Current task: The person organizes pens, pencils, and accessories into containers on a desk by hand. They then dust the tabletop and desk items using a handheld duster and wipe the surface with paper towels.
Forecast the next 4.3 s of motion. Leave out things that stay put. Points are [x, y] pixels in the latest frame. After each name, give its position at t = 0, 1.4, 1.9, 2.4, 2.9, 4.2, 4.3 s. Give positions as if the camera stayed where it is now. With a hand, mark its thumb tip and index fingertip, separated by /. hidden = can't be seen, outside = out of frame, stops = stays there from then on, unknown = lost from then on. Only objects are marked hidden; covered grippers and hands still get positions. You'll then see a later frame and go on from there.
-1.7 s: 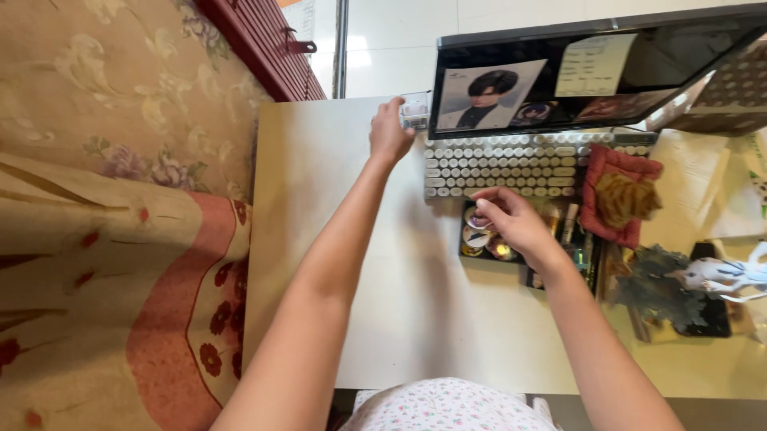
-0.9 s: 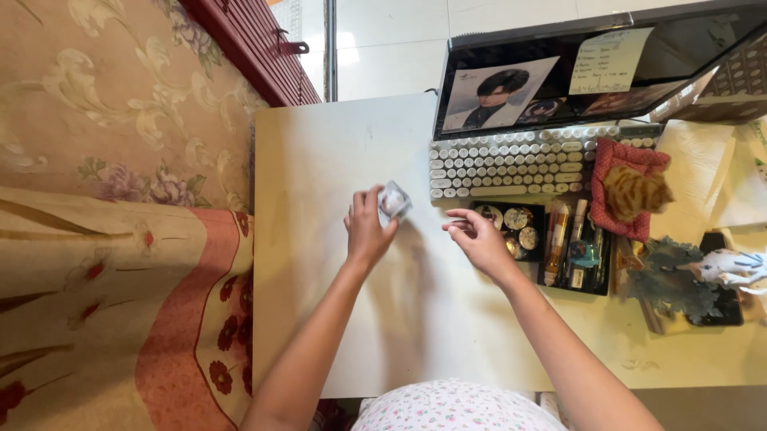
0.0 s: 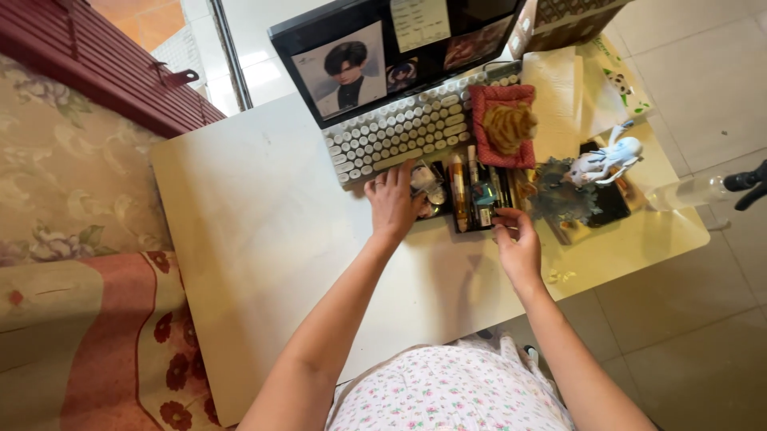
small clear plastic box: [422, 180] [436, 159] stops
gray fluffy duster with metal handle: hidden outside outside outside outside [271, 255] [249, 264]
left hand: [424, 195]/[411, 157] [434, 349]/[435, 342] outside outside outside outside [313, 414]/[322, 405]
right hand: [499, 227]/[500, 213] [502, 323]/[492, 316] outside outside outside [305, 289]/[310, 265] [339, 292]/[341, 267]

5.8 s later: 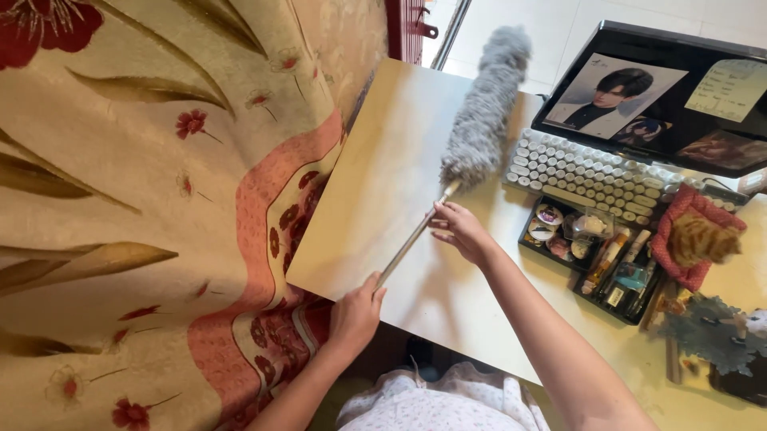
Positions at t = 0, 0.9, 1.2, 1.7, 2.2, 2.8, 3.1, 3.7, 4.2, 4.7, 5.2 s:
small clear plastic box: [591, 226] [591, 226] [591, 226] [591, 226] [591, 226] [591, 226] [591, 226] [591, 226] [591, 226] [592, 206] [613, 206]
black tray of round badges: [566, 235] [566, 235] [566, 235] [566, 235] [566, 235] [566, 235] [566, 235] [566, 235] [566, 235] [558, 220] [570, 227]
gray fluffy duster with metal handle: [485, 110] [413, 78] [385, 87] [358, 108] [363, 112] [370, 144] [401, 164] [412, 217] [409, 252] [434, 293] [404, 284]
left hand: [383, 288]/[378, 275] [334, 249]/[331, 238] [324, 265]/[319, 251] [299, 300]/[294, 285] [303, 288]/[297, 271] [331, 301]/[326, 280] [338, 289]/[333, 273] [281, 397]/[278, 372] outside/[233, 414] outside outside
right hand: [436, 205]/[431, 207] [500, 194]/[518, 164] [501, 194]/[517, 164] [503, 196]/[518, 163] [503, 202]/[519, 168] [506, 222]/[521, 195] [516, 253]/[530, 228] [526, 285]/[541, 263] [529, 295]/[534, 282] [566, 297]/[563, 290] [587, 316]/[584, 308]

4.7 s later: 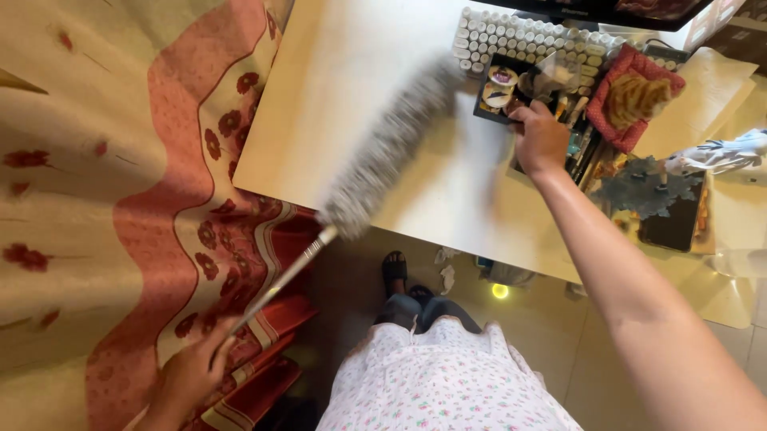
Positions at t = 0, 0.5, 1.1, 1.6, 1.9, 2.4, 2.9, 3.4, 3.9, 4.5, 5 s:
small clear plastic box: [554, 77] [572, 70] [572, 69] [557, 80] [551, 78] [548, 89] [551, 86] [562, 70] [543, 73] [547, 83] [553, 87]
black tray of round badges: [520, 93] [532, 96] [535, 93] [519, 104] [513, 102] [511, 110] [513, 107] [524, 95] [507, 95] [510, 101] [515, 103]
gray fluffy duster with metal handle: [391, 146] [363, 146] [420, 157] [404, 156] [258, 146] [272, 119] [341, 137] [412, 181] [377, 89] outside outside
left hand: [228, 342]/[232, 319] [222, 363]/[228, 337] [286, 364]/[288, 341] [285, 359]/[282, 338] [235, 371]/[230, 357] [231, 332]/[225, 318] [250, 344]/[245, 329] [264, 362]/[261, 343] [278, 269]/[276, 260] [291, 132]/[291, 136] [317, 103]/[318, 113]
right hand: [514, 125]/[510, 118] [533, 132]/[528, 124] [525, 130]/[523, 121] [515, 138]/[512, 129] [512, 137]/[509, 128] [513, 146]/[510, 135] [517, 142]/[514, 133] [522, 129]/[521, 119] [511, 122]/[509, 113] [512, 117]/[510, 108] [518, 112]/[517, 106]

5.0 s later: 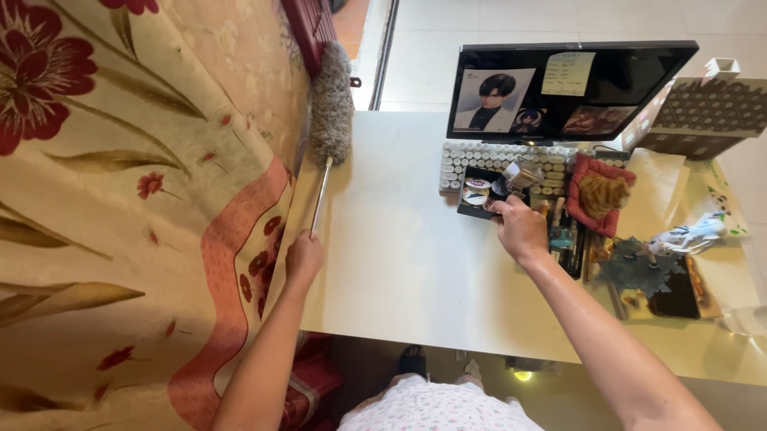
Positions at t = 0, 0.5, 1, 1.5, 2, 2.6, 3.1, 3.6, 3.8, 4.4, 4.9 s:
small clear plastic box: [521, 175] [529, 188] [547, 191] [551, 197] [538, 193] [511, 213] [499, 219] [494, 202] [481, 207] stops
black tray of round badges: [491, 195] [498, 206] [515, 212] [520, 219] [508, 219] [488, 237] [483, 239] [474, 229] [468, 229] [462, 223] [462, 223]
gray fluffy duster with metal handle: [332, 104] [315, 116] [299, 170] [297, 255] [265, 292] [372, 286] [383, 236] [344, 218] [365, 217] [617, 307] [638, 328]
left hand: [317, 233]/[318, 239] [306, 262]/[307, 265] [289, 343]/[287, 341] outside outside outside outside outside outside [328, 374]/[330, 358] [407, 292]/[410, 284]
right hand: [494, 218]/[492, 212] [500, 228]/[498, 220] [519, 239]/[516, 232] [525, 251]/[523, 242] [517, 249]/[513, 241] [498, 261]/[491, 255] [495, 276]/[487, 255] [489, 254]/[484, 250] [482, 253]/[477, 247] [548, 324]/[549, 315] [598, 344]/[598, 337]

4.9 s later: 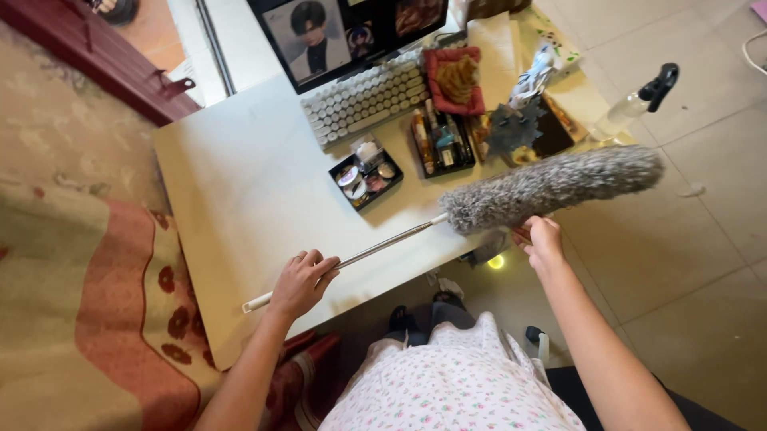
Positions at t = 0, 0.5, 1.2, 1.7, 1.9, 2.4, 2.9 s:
clear spray bottle with black trigger: [633, 105] [633, 105] [640, 122] [637, 127] [636, 128] [674, 25] [387, 175]
white paper towel: [495, 50] [495, 50] [495, 50] [530, 17] outside [350, 158] [258, 236]
left hand: [334, 273]/[334, 263] [405, 202]/[405, 188] [528, 60]/[536, 61] [548, 13]/[553, 7] outside [308, 164]/[305, 158] [248, 234]/[243, 224]
right hand: [530, 221]/[528, 215] [635, 144]/[677, 125] [639, 118]/[670, 101] [636, 123]/[667, 103] [643, 113]/[664, 100] [674, 2]/outside [371, 181]/[362, 155]

